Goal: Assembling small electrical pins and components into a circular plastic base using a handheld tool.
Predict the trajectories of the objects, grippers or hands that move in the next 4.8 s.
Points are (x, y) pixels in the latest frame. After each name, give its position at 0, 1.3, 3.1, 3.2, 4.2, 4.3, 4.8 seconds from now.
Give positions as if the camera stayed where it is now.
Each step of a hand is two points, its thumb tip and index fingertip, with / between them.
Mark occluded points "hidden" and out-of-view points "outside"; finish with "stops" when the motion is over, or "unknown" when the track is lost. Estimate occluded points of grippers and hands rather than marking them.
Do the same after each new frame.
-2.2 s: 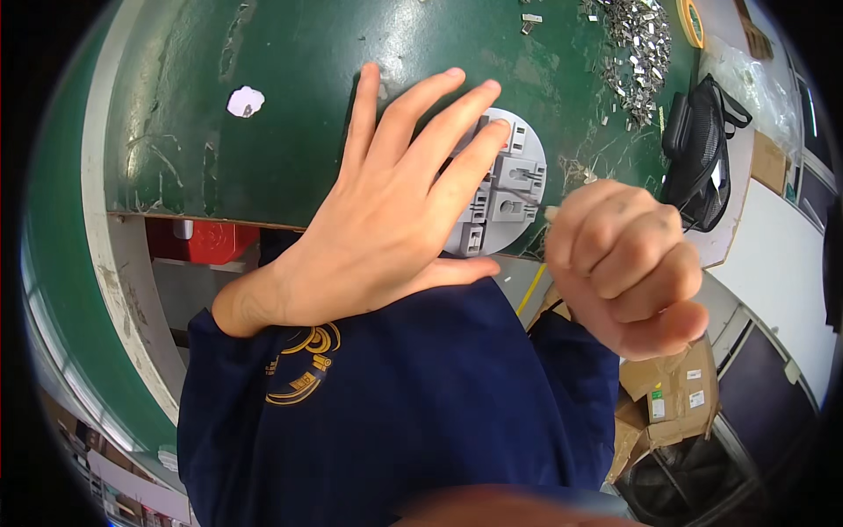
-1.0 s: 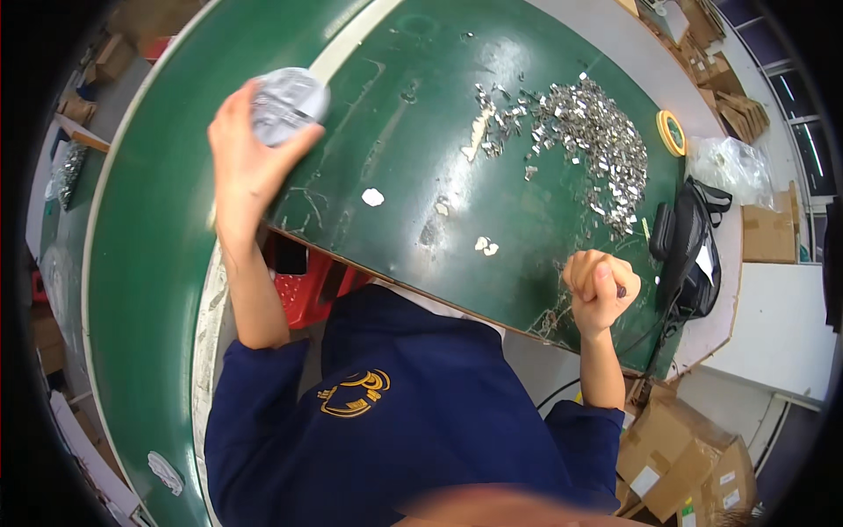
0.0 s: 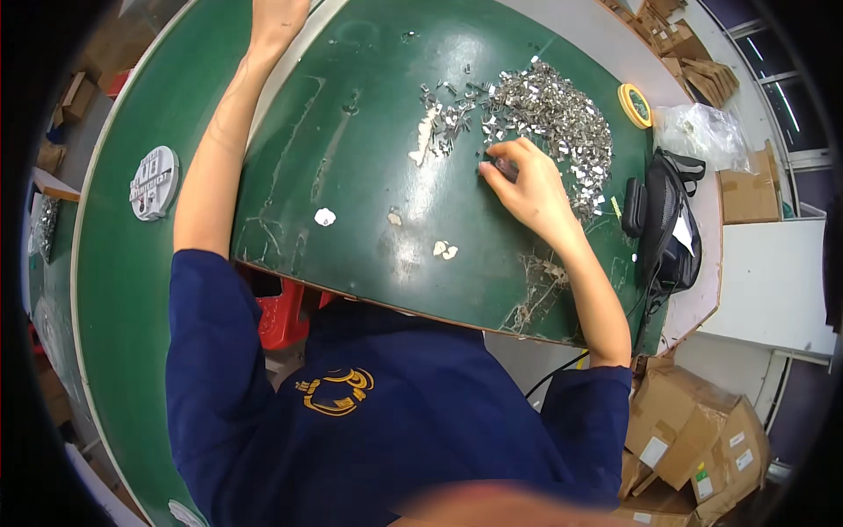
purple-handled screwdriver: (506, 167) (535, 181) (544, 289) (544, 288) (538, 280) (537, 279) (531, 277)
small metal contact clip: hidden (498, 174) (485, 275) (485, 275) (475, 269) stops
left hand: outside (418, 293)/(433, 279) (441, 280)/(455, 253) (443, 280)/(456, 253) (451, 272)/(463, 260) (450, 272)/(464, 261) (447, 272)/(456, 258)
right hand: (493, 166)/(493, 155) (504, 177)/(507, 173) (494, 280)/(492, 269) (494, 279)/(491, 268) (490, 271)/(486, 260) stops

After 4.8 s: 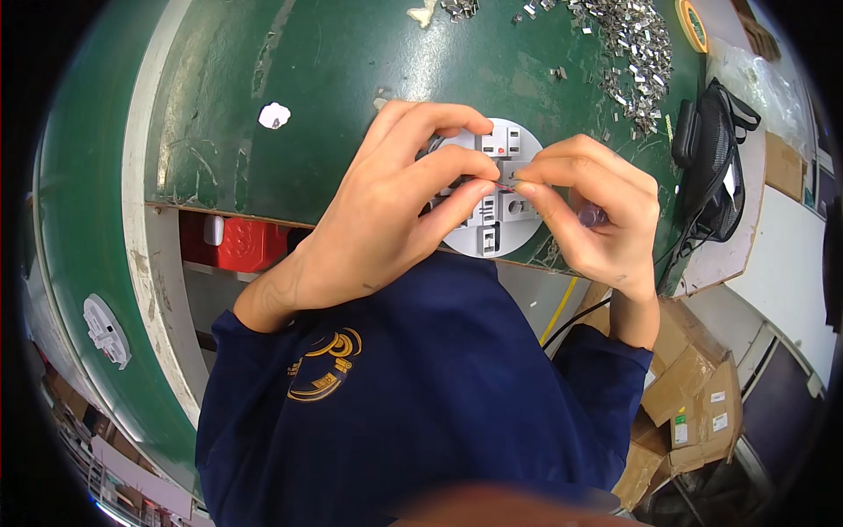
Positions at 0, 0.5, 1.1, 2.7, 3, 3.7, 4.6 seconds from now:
purple-handled screwdriver: (591, 215) (546, 228) (666, 209) (610, 97) (622, 104) (630, 109) (616, 232)
small metal contact clip: (506, 183) (489, 176) hidden hidden hidden hidden hidden
small metal contact clip: hidden hidden hidden (562, 76) (566, 84) (579, 86) (523, 192)
left hand: (468, 187)/(485, 171) (465, 188)/(474, 171) (478, 231)/(493, 150) (478, 259)/(493, 137) (479, 259)/(494, 138) unknown
right hand: (529, 185)/(528, 175) (515, 185)/(511, 174) (567, 186)/(582, 215) (571, 84)/(577, 77) (573, 88)/(581, 76) (590, 93)/(582, 77) (539, 204)/(543, 185)

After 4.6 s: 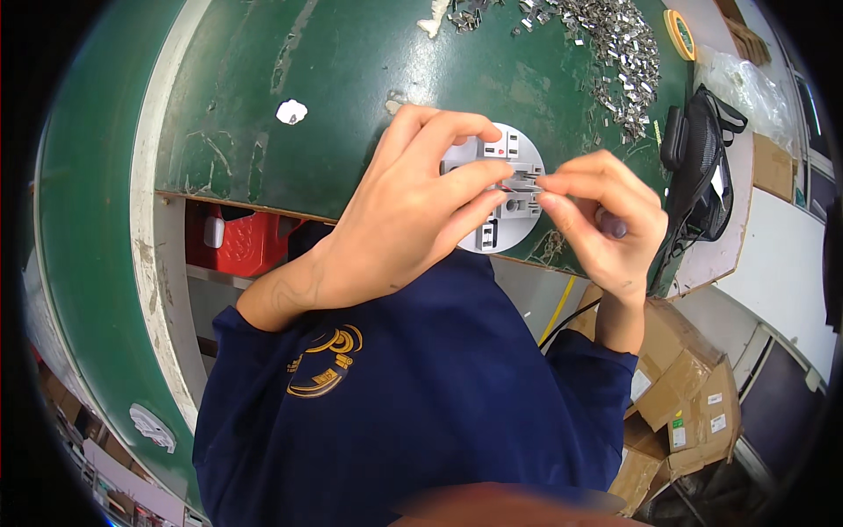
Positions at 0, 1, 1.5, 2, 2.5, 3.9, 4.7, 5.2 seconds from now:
round grey plastic socket base: (487, 188) (488, 187) (486, 186) (483, 187) (484, 186) (450, 160) (487, 184) (478, 195)
purple-handled screwdriver: (610, 223) (574, 240) (560, 223) (535, 215) (532, 218) hidden hidden hidden
small metal contact clip: (523, 187) (510, 191) (493, 181) (486, 180) (485, 177) hidden hidden hidden
left hand: (485, 196)/(504, 177) (483, 196)/(498, 182) (469, 191)/(478, 173) (467, 190)/(475, 172) (465, 192)/(476, 171) (441, 219)/(446, 85) (463, 240)/(502, 125) (451, 234)/(474, 116)
right hand: (537, 199)/(541, 180) (522, 201)/(529, 189) (514, 189)/(513, 179) (514, 192)/(502, 182) (505, 187)/(502, 179) (686, 173)/(640, 198) (630, 110)/(585, 185) (642, 112)/(599, 177)

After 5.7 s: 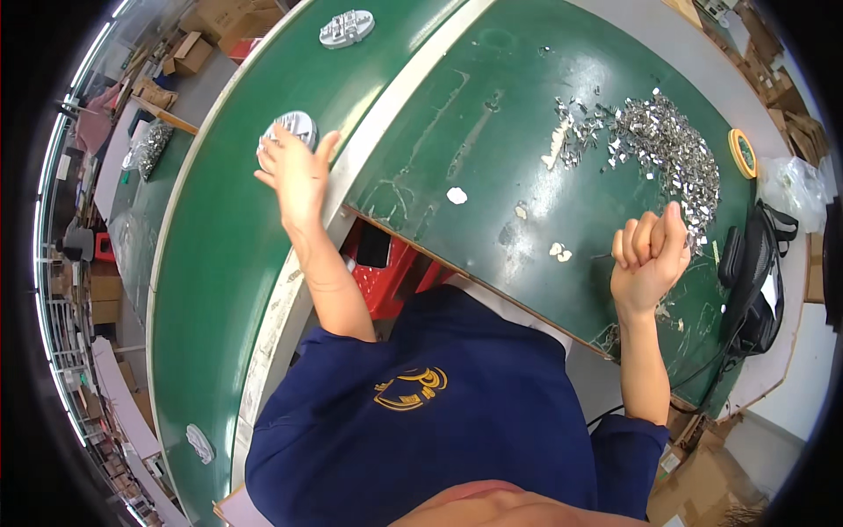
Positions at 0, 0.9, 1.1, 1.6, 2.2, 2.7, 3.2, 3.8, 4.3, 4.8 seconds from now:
round grey plastic socket base: (288, 140) (310, 159) stops
round grey plastic socket base: (346, 28) (360, 2) (439, 9) (571, 265) (572, 265) (570, 266) (569, 265) (569, 267) stops
purple-handled screwdriver: hidden (636, 179) (622, 176) (653, 251) (650, 273) (640, 271) (624, 278) (589, 302) (679, 261) hidden
small metal contact clip: hidden hidden hidden (614, 237) (589, 265) (586, 261) (578, 260) (571, 263) hidden hidden
left hand: (340, 132)/(278, 117) (380, 10)/(332, 23) (442, 26)/(404, 10) (519, 301)/(554, 244) (560, 272)/(571, 259) (563, 264)/(575, 255) (560, 265)/(568, 251) (559, 266)/(566, 253) (559, 294)/(575, 242) (559, 327)/(578, 240)
right hand: (679, 206)/(660, 258) (625, 180)/(625, 167) (609, 174)/(607, 164) (616, 246)/(612, 233) (607, 271)/(605, 258) (604, 267)/(600, 256) (597, 270)/(595, 258) (582, 277)/(580, 265) (617, 247)/(623, 269) (660, 211)/(645, 272)

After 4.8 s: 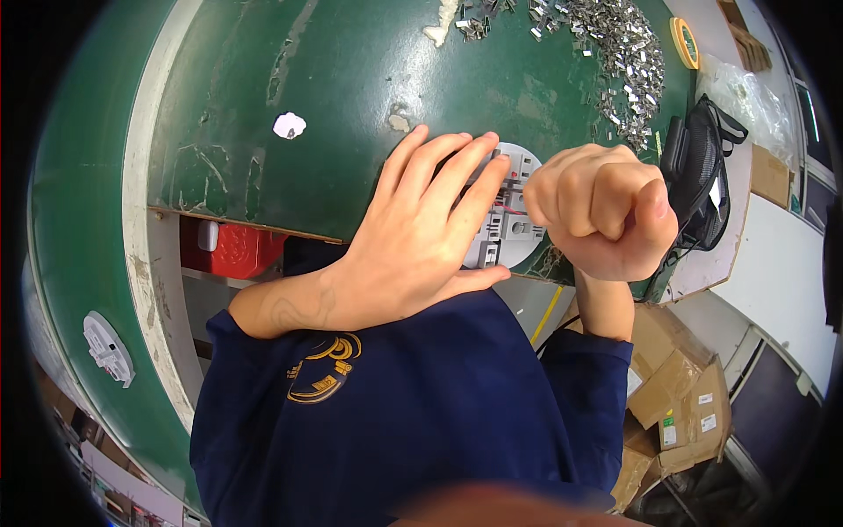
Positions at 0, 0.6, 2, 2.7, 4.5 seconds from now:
purple-handled screwdriver: hidden hidden (625, 121) (610, 118) (593, 275)
small metal contact clip: hidden hidden (592, 101) (564, 106) (527, 228)
left hand: (488, 270)/(501, 161) (488, 265)/(500, 161) (489, 261)/(497, 156) (493, 254)/(498, 156) (494, 246)/(506, 229)
right hand: (670, 190)/(615, 233) (653, 216)/(621, 233) (605, 107)/(606, 97) (579, 112)/(577, 108) (540, 232)/(546, 220)

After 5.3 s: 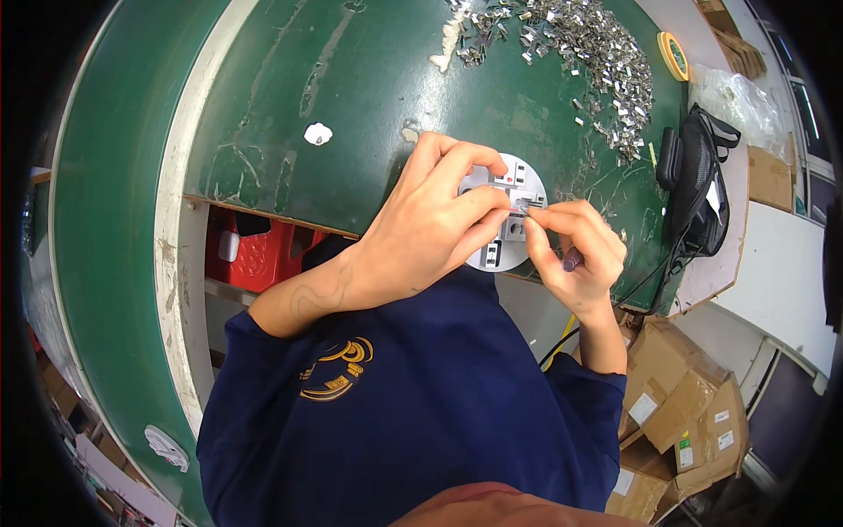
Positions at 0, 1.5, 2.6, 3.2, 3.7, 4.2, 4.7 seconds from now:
purple-handled screwdriver: (573, 257) (542, 240) (504, 264) (537, 264) (523, 254) (554, 224) hidden
small metal contact clip: (519, 213) (497, 203) (498, 203) (502, 209) (497, 207) (495, 209) hidden
right hand: (529, 221)/(537, 214) (519, 214)/(514, 203) (525, 237)/(509, 216) (524, 229)/(514, 211) (525, 231)/(510, 214) (526, 213)/(531, 218) (612, 231)/(583, 260)

